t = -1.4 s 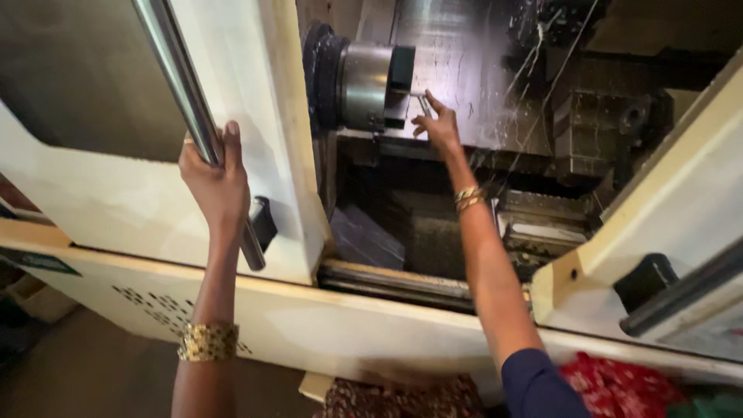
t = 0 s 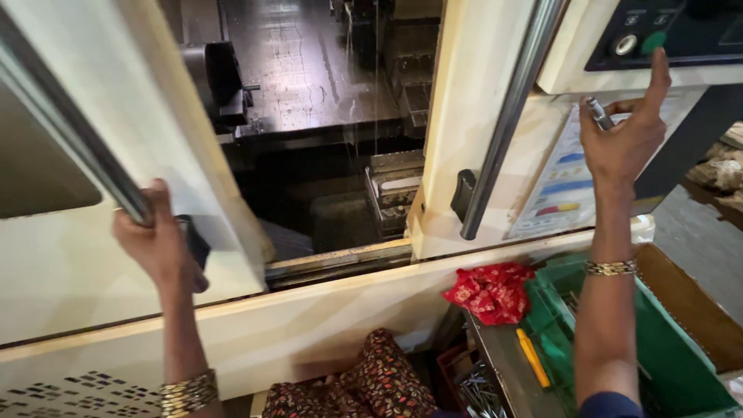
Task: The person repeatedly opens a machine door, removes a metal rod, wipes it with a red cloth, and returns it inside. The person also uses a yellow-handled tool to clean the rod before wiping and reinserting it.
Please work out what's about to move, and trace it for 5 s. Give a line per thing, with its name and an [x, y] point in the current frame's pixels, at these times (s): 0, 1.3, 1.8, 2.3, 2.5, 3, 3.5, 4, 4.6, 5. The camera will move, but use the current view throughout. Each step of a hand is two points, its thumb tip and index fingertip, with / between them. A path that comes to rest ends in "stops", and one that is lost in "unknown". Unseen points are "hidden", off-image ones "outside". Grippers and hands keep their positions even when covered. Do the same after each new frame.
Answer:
cream sliding machine door with window: [81, 174] [202, 151] [224, 147] stops
shiny machined metal rod: [600, 115] [493, 270] [460, 307] [449, 301] [443, 302] [434, 302] [429, 303] [426, 300] [420, 294] [424, 294]
left hand: [156, 182]/[163, 210] [396, 171]/[385, 166] [417, 169]/[400, 162] [419, 235]/[381, 224] [434, 290]/[400, 274] [438, 303]/[424, 290] [436, 305]/[422, 293] [427, 300]/[415, 290] [422, 290]/[407, 280] [435, 297]/[413, 278]
right hand: [588, 114]/[659, 58] [492, 287]/[496, 273] [462, 315]/[471, 308] [449, 310]/[455, 305] [446, 310]/[440, 300] [440, 312]/[438, 303] [441, 310]/[440, 300] [435, 308]/[431, 296] [426, 293]/[423, 291] [429, 294]/[427, 291]

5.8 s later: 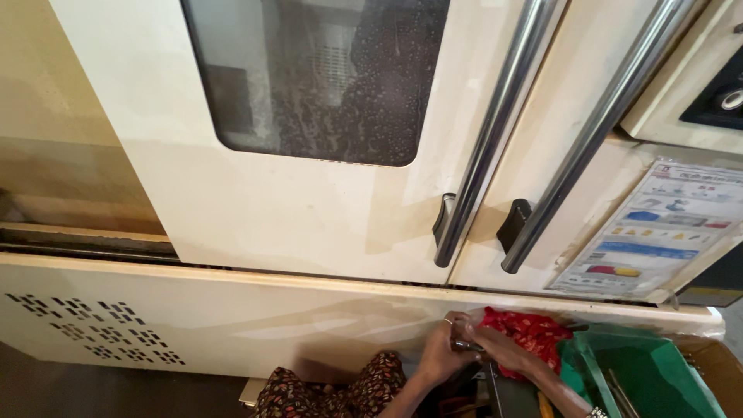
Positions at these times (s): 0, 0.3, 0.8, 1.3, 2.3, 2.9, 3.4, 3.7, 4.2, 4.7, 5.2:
shiny machined metal rod: [467, 345] [462, 341] [460, 338] [465, 337] [466, 318] [480, 326] [471, 332] [469, 317] [478, 317] [467, 326] [466, 342]
left hand: [477, 354]/[467, 319] [477, 359]/[469, 326] [470, 349]/[456, 316] [475, 357]/[466, 327] [477, 329]/[455, 288] [481, 337]/[483, 300] [484, 336]/[479, 302] [481, 330]/[465, 286] [479, 338]/[461, 298] [465, 348]/[472, 352] [458, 343]/[466, 354]
right hand: [471, 326]/[470, 348] [464, 337]/[475, 349] [465, 336]/[466, 341] [465, 341]/[477, 354] [470, 311]/[474, 328] [492, 315]/[490, 338] [477, 327]/[477, 344] [478, 327]/[473, 328] [476, 325]/[472, 311] [469, 337]/[478, 330] [481, 338]/[473, 322]

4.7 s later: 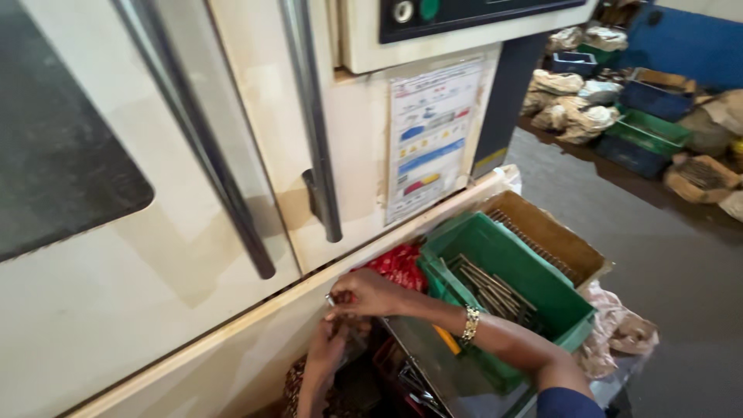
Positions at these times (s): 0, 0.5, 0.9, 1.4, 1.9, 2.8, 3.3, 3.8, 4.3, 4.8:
shiny machined metal rod: [334, 304] [343, 316] [348, 315] [350, 306] [347, 306] [357, 308] [358, 302] [358, 311] stops
yellow-handled tool: [447, 339] [447, 339] [447, 339] [447, 339] [447, 339] [412, 315] [390, 320] [389, 321] [392, 327] [403, 320]
left hand: [348, 320]/[356, 319] [344, 317]/[356, 321] [349, 314]/[359, 315] [351, 300]/[369, 310] [348, 299]/[370, 298] [339, 302]/[376, 289] [349, 310]/[372, 293] [365, 312]/[359, 293] [357, 309]/[350, 300] [314, 310]/[347, 285]
right hand: [333, 318]/[340, 304] [340, 313]/[332, 301] [333, 289]/[337, 294] [343, 288]/[334, 288] [352, 271]/[350, 273] [414, 323]/[406, 298] [382, 327]/[373, 306] [383, 326]/[378, 307] [375, 324]/[371, 307] [376, 313]/[371, 287]

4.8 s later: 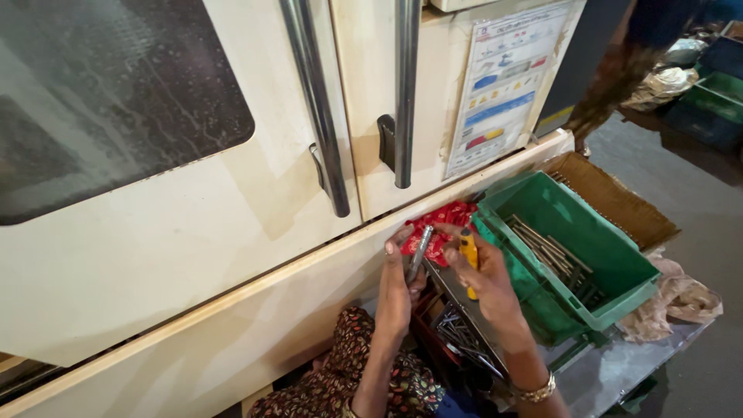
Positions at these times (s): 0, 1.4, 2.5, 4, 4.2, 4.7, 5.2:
shiny machined metal rod: [419, 253] [432, 252] [415, 254] [392, 256] [390, 256] [377, 255] [394, 249]
yellow-handled tool: [469, 262] [481, 246] [491, 247] [447, 258] [448, 259] [435, 280] [471, 265]
left hand: [387, 245]/[411, 229] [435, 262]/[411, 217] [397, 241]/[407, 220] [379, 242]/[393, 222] [378, 242]/[390, 219] [367, 244]/[367, 210] [393, 243]/[380, 211]
right hand: [445, 254]/[438, 230] [449, 249]/[449, 224] [456, 244]/[458, 229] [433, 270]/[407, 256] [430, 270]/[403, 258] [426, 294]/[398, 289] [476, 278]/[468, 259]

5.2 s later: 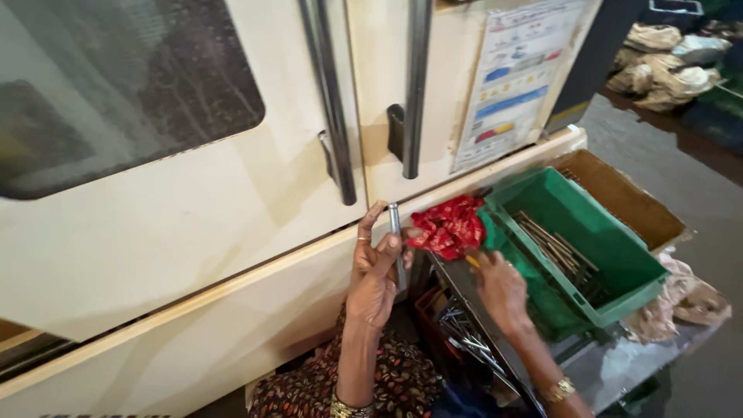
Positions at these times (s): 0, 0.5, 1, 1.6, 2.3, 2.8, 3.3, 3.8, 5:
shiny machined metal rod: [397, 244] [434, 261] [439, 249] [436, 250] [442, 254] [443, 248] [444, 246] [450, 224] [475, 223]
yellow-handled tool: [475, 261] [485, 275] [507, 298] stops
left hand: [397, 238]/[384, 205] [435, 260]/[409, 221] [438, 257]/[402, 210] [432, 255]/[405, 214] [438, 256]/[415, 219] [438, 262]/[413, 227] [433, 259]/[399, 220] [436, 257]/[404, 221] [391, 241]/[364, 222]
right hand: [480, 274]/[472, 255] [461, 261]/[462, 239] [439, 254]/[440, 235] [452, 252]/[446, 237] [459, 238]/[446, 240] [450, 246]/[436, 243] [433, 253]/[433, 244] [468, 210]/[447, 204] [463, 225]/[465, 205]

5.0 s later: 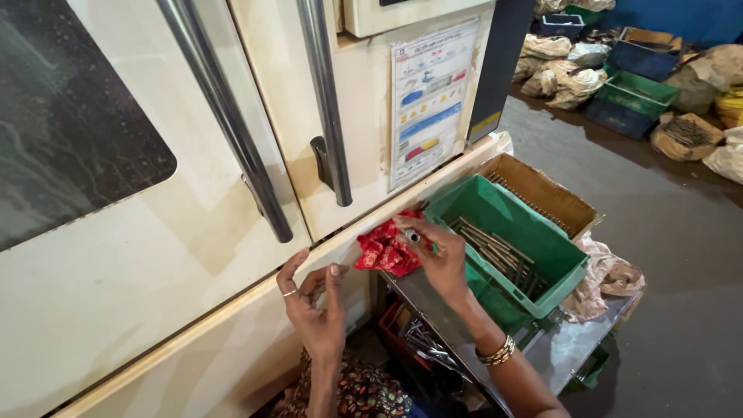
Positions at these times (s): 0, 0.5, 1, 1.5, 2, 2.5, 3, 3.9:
shiny machined metal rod: [413, 237] [428, 226] [550, 165] hidden hidden hidden hidden hidden
left hand: [334, 268]/[305, 253] [287, 245]/[245, 245] [262, 175]/[205, 160] [248, 161]/[209, 157] [263, 163]/[215, 156] [268, 168]/[215, 150] [268, 170]/[217, 152] [259, 150]/[261, 159]
right hand: [404, 240]/[402, 221] [423, 233]/[421, 221] [545, 165]/[573, 141] [499, 199]/[513, 193] [500, 170]/[514, 160] [387, 261]/[388, 231] [388, 251]/[397, 250] [427, 196]/[456, 200]

